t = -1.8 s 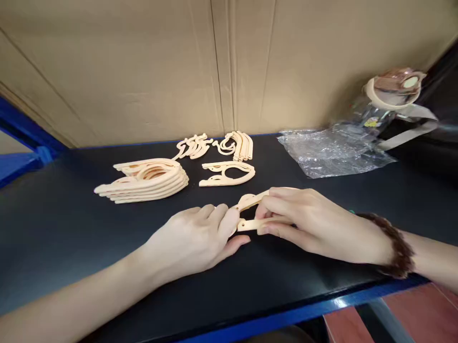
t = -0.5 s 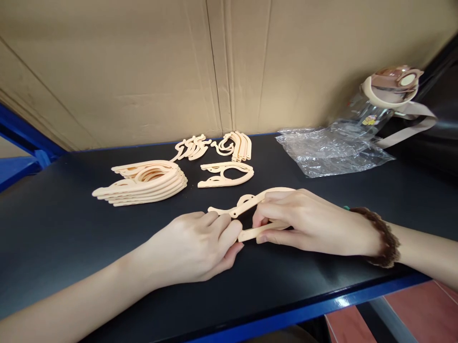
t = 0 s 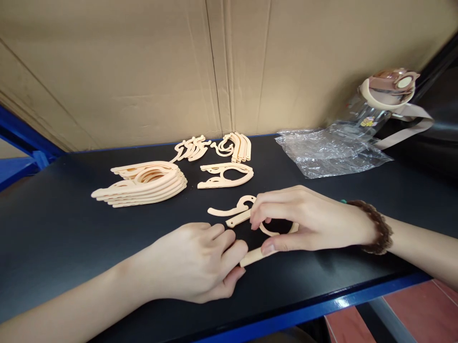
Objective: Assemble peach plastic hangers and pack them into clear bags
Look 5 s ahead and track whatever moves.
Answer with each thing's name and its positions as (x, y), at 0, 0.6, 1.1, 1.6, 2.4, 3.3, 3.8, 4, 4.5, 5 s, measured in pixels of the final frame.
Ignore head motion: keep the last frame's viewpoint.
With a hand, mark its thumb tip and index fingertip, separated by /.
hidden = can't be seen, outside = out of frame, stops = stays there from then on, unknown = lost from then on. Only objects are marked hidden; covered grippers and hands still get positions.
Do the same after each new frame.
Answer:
peach folding hanger body: (273, 232) (279, 243) (286, 234) (286, 229) (286, 228) (282, 221) (273, 226) (270, 231) (259, 251) (232, 260)
small peach hanger clip: hidden hidden (224, 266) (245, 283) (256, 252) (255, 241) (248, 229) (243, 222) (239, 227) (235, 227)
left hand: (237, 261)/(227, 266) (234, 264)/(227, 273) (222, 290)/(232, 293) (244, 264)/(246, 260) (268, 320)/(255, 250) (239, 252)/(257, 238) (241, 236)/(244, 227) (238, 231)/(240, 228) (240, 231)/(238, 228) (226, 233)/(240, 218)
right hand: (263, 248)/(258, 234) (271, 220)/(267, 222) (269, 191)/(270, 195) (271, 184)/(271, 190) (274, 184)/(274, 186) (270, 190)/(268, 194) (264, 205)/(263, 207) (262, 211)/(262, 212) (255, 231)/(245, 218) (266, 227)/(258, 228)

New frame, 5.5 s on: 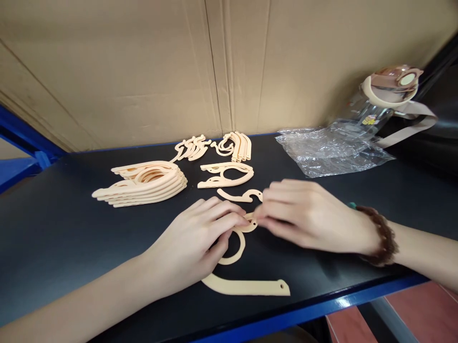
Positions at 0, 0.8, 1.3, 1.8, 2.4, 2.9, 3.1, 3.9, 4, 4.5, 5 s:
peach folding hanger body: (228, 260) (226, 256) (223, 245) (217, 229) (215, 223) (216, 222) (221, 223) (207, 210) (207, 210) (209, 211) (212, 211)
small peach hanger clip: (245, 226) (244, 227) (242, 218) (233, 204) (229, 199) (229, 197) hidden hidden hidden hidden hidden
small peach hanger clip: (241, 198) (270, 200) (270, 198) (279, 207) (282, 234) (277, 222) (275, 220) (261, 210) stops
left hand: (228, 226)/(248, 228) (223, 225)/(242, 230) (222, 218)/(238, 223) (216, 205)/(230, 207) (212, 201)/(222, 203) (215, 206)/(230, 205) (244, 240)/(254, 221) (234, 225)/(238, 225) (234, 224)/(238, 224) (235, 225)/(228, 229) (240, 229)/(233, 228)
right hand: (260, 223)/(258, 227) (280, 180)/(273, 184) (275, 186)/(277, 193) (273, 191)/(286, 199) (259, 225)/(272, 226) (258, 206)/(274, 208) (259, 214)/(271, 206) (263, 215)/(266, 215) (259, 220)/(264, 213) (262, 217)/(266, 221) (263, 217)/(273, 227)

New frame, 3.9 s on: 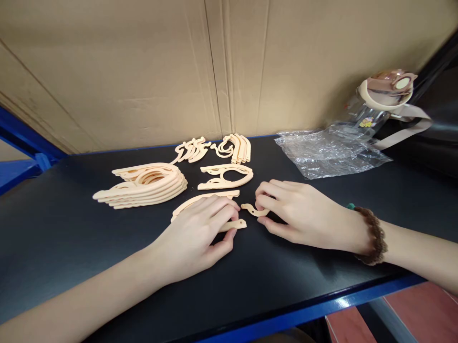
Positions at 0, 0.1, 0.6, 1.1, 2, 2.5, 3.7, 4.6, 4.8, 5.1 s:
small peach hanger clip: (260, 212) (260, 211) (260, 214) (259, 212) (257, 217) (256, 222) (255, 219) (257, 225) (257, 228) (257, 229)
left hand: (234, 226)/(238, 226) (234, 225)/(238, 225) (235, 226)/(228, 230) (240, 230)/(233, 229) (237, 227)/(237, 226) (240, 227)/(240, 225) (241, 229)/(236, 234) (242, 230)/(237, 234) (243, 232)/(236, 236) (241, 231)/(234, 238)
right hand: (262, 216)/(266, 217) (259, 221)/(263, 214) (262, 218)/(266, 222) (263, 218)/(272, 228) (259, 223)/(269, 238) (261, 226)/(262, 231) (260, 223)/(263, 235) (262, 231)/(266, 234) (261, 233)/(265, 233) (256, 240)/(262, 229)

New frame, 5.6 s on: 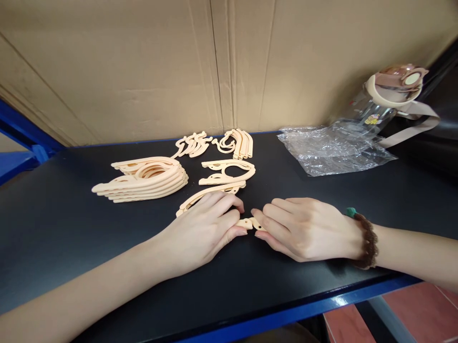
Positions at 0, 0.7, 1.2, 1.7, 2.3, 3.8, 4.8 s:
peach folding hanger body: (212, 207) (213, 213) (220, 220) (223, 222) (227, 228) (232, 229) (232, 225)
small peach hanger clip: hidden (230, 194) (235, 192) (235, 198) stops
small peach hanger clip: (259, 225) (266, 234) (270, 228) (263, 202) (257, 202) hidden (248, 228)
left hand: (245, 226)/(234, 233) (247, 240)/(239, 238) (222, 210)/(232, 207) (221, 199)/(230, 208) (224, 205)/(234, 210) (229, 207)/(231, 205) (229, 207)/(234, 201)
right hand: (258, 235)/(263, 225) (259, 242)/(268, 237) (273, 231)/(277, 234) (270, 215)/(267, 224) (278, 207)/(263, 214) (271, 241)/(264, 246) (262, 218)/(263, 222)

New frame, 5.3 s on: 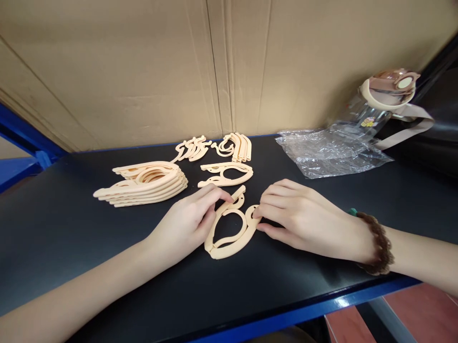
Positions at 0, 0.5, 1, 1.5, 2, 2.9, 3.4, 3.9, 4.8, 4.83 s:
peach folding hanger body: (231, 229) (251, 228) (262, 235) (254, 230) (250, 224) (246, 182) (226, 167) (225, 172) stops
small peach hanger clip: (235, 203) (239, 209) (241, 236) (237, 238) (233, 233) (216, 180) hidden hidden hidden hidden
small peach hanger clip: (245, 232) (260, 215) (249, 217) (233, 219) (233, 214) (231, 174) hidden hidden hidden hidden
left hand: (215, 204)/(232, 205) (225, 214)/(236, 202) (248, 258)/(249, 193) (248, 259)/(246, 188) (240, 247)/(243, 191) (237, 230)/(253, 211) (237, 236)/(249, 220) stops
right hand: (258, 224)/(260, 222) (268, 204)/(265, 207) (265, 214)/(242, 210) (258, 253)/(229, 216) (259, 256)/(239, 203) (260, 199)/(256, 174) (236, 176)/(234, 155) (235, 182)/(231, 164) stops

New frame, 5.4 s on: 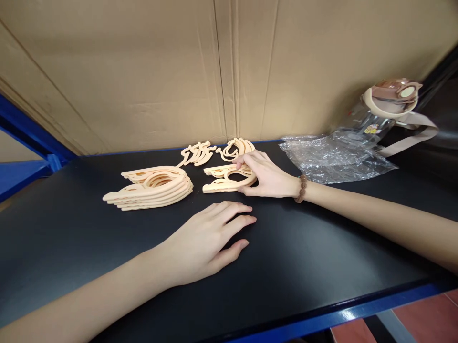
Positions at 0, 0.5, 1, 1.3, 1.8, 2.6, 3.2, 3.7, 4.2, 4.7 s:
pair of peach hanger clips: (186, 156) (186, 156) (186, 156) (186, 156) (186, 156) (185, 155) (186, 156) (202, 119) (242, 236) (238, 217)
left hand: (244, 242)/(256, 225) (244, 240)/(256, 225) (243, 234)/(252, 222) (229, 181)/(229, 181) (200, 148)/(181, 154) (206, 151)/(196, 146) (206, 137)/(204, 132) (201, 105)/(200, 110) (248, 219)/(244, 210) (251, 211)/(247, 210)
right hand: (241, 188)/(237, 172) (237, 186)/(237, 170) (260, 214)/(243, 201) (266, 223)/(248, 208) (267, 222)/(248, 208) (267, 222)/(249, 208) (268, 222)/(248, 207) (268, 222)/(248, 207) (268, 223)/(250, 209) (267, 222)/(252, 202)

